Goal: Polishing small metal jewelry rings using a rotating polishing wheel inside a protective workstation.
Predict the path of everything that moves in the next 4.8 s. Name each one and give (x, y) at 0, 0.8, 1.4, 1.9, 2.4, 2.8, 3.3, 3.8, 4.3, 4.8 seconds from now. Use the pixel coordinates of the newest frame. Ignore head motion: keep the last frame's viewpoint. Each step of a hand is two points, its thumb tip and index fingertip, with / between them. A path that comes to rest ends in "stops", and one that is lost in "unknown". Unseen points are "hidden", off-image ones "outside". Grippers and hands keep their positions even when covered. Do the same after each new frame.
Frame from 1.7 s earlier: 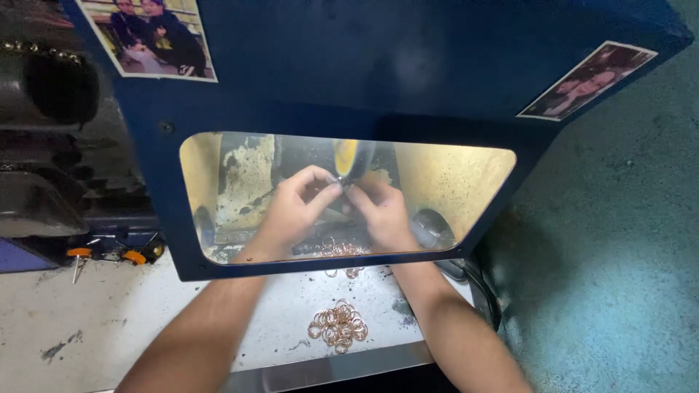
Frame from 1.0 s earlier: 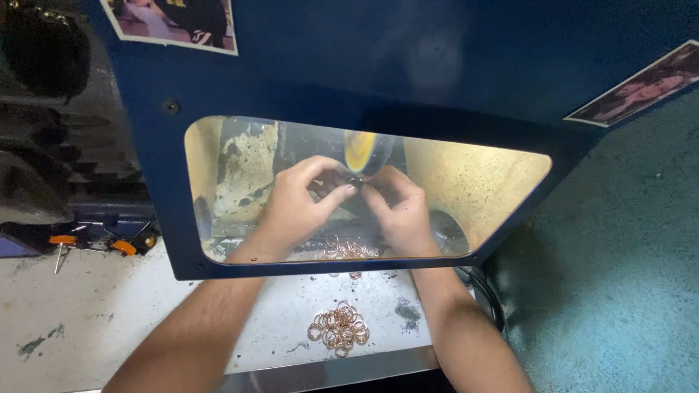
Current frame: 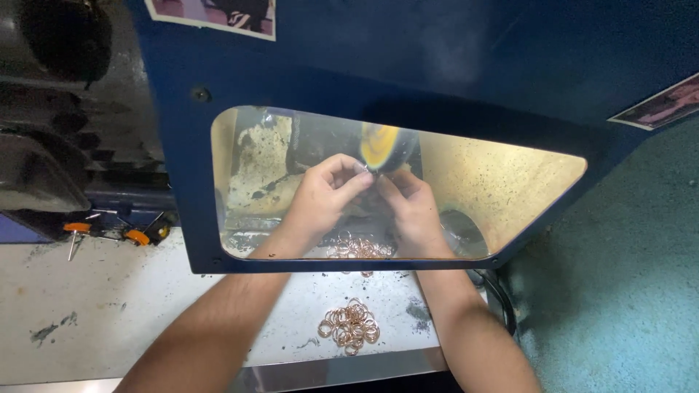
left hand: (374, 176)/(370, 175) (372, 186)/(365, 182) (367, 176)/(368, 176) (373, 175)/(373, 179) (372, 193)/(366, 181) (368, 182)/(369, 179) (376, 188)/(376, 184) (377, 188)/(373, 181) (378, 178)/(374, 174) (376, 180)/(376, 177)
right hand: (371, 173)/(367, 177) (374, 180)/(373, 175) (371, 177)/(369, 175) (375, 175)/(373, 178) (375, 193)/(376, 189) (370, 187)/(370, 179) (373, 179)/(369, 173) (375, 173)/(372, 181) (379, 171)/(378, 179) (371, 173)/(371, 177)

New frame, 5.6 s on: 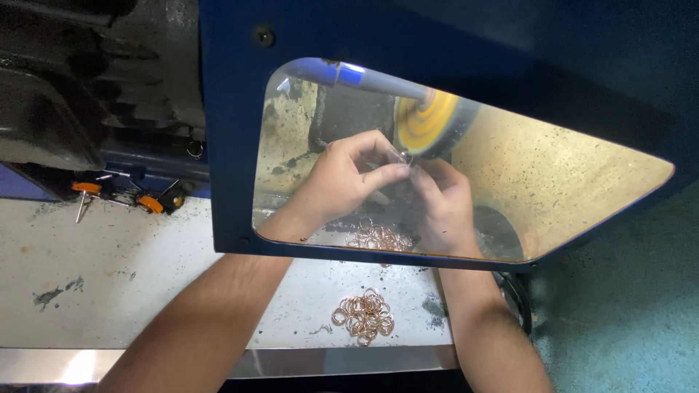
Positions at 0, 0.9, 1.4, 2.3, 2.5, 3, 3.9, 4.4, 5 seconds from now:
small rose-gold ring: (407, 159) (410, 165) (409, 161) (407, 178) (406, 179) (405, 178) (414, 164) stops
right hand: (405, 163)/(399, 166) (412, 170)/(409, 166) (407, 170)/(408, 166) (413, 181)/(413, 175) (412, 180)/(410, 173) (409, 187)/(411, 180) (410, 170)/(412, 159) stops

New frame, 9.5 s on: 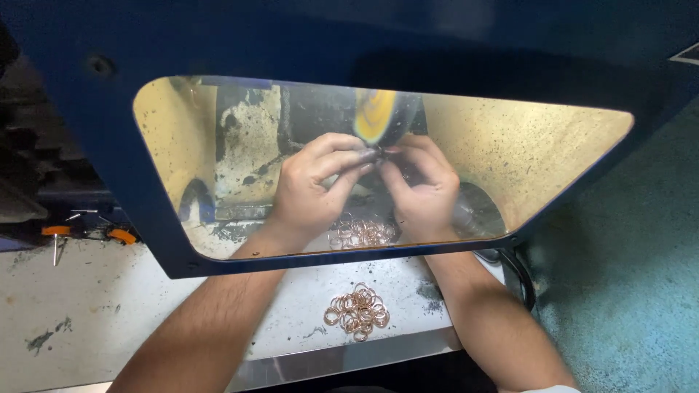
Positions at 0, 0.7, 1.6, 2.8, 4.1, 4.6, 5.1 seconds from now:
left hand: (370, 158)/(376, 158) (369, 154)/(373, 156) (372, 156)/(377, 157) (373, 158)/(372, 160) (369, 165)/(370, 155) (369, 164)/(362, 152) (355, 155)/(351, 157)
right hand: (382, 155)/(383, 151) (382, 150)/(384, 144) (383, 156)/(387, 149) (381, 154)/(385, 151) (381, 169)/(382, 163) (373, 161)/(370, 154) (354, 218)/(350, 215)

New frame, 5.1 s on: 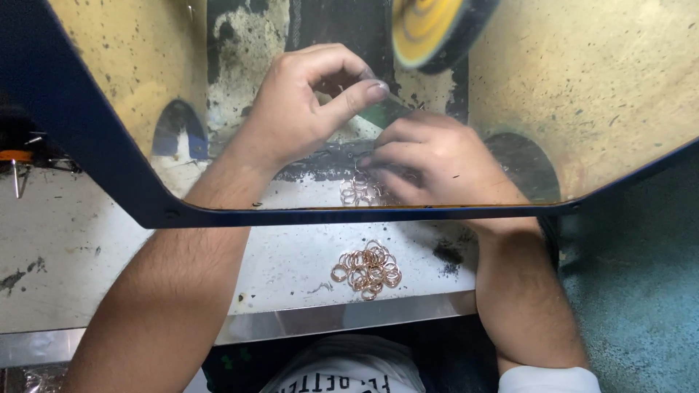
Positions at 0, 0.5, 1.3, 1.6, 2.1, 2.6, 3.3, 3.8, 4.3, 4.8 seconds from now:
small rose-gold ring: hidden (333, 279) (401, 110) (401, 113) (396, 113) (405, 85) (400, 84) (396, 71) (407, 107) (399, 97)
left hand: (385, 89)/(377, 92) (388, 95)/(377, 96) (391, 134)/(394, 96) (390, 126)/(393, 103) (387, 119)/(390, 104) (398, 86)/(399, 80) (394, 73)/(397, 77) (387, 65)/(395, 67) (397, 109)/(400, 100) (397, 106)/(397, 87)
right hand: (373, 170)/(368, 166) (330, 274)/(343, 272) (402, 116)/(406, 101) (402, 119)/(406, 106) (397, 123)/(404, 109) (409, 98)/(406, 91) (398, 94)/(399, 98) (397, 83)/(396, 88) (404, 121)/(402, 110) (395, 110)/(402, 104)

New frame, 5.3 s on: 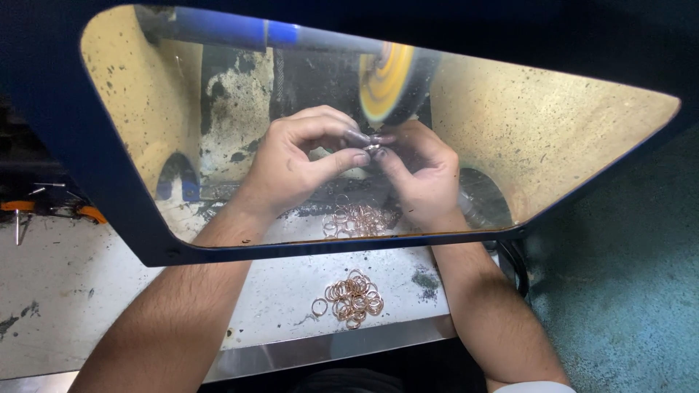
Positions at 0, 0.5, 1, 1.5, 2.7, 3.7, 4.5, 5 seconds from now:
small rose-gold ring: (372, 146) (374, 132) (369, 125) (378, 132) (387, 152) (383, 140) (375, 130) (388, 142)
left hand: (367, 153)/(367, 138) (366, 134)/(367, 128) (364, 121)/(365, 118) (366, 129)/(370, 124) (379, 157)/(377, 146) (378, 149)/(375, 138) (376, 128)/(372, 129) (387, 144)/(381, 142)
right hand: (378, 145)/(379, 139) (374, 143)/(370, 139) (374, 127)/(367, 124) (381, 147)/(378, 141) (385, 168)/(382, 163) (385, 139)/(380, 133) (379, 139)/(366, 135) (386, 143)/(377, 137)

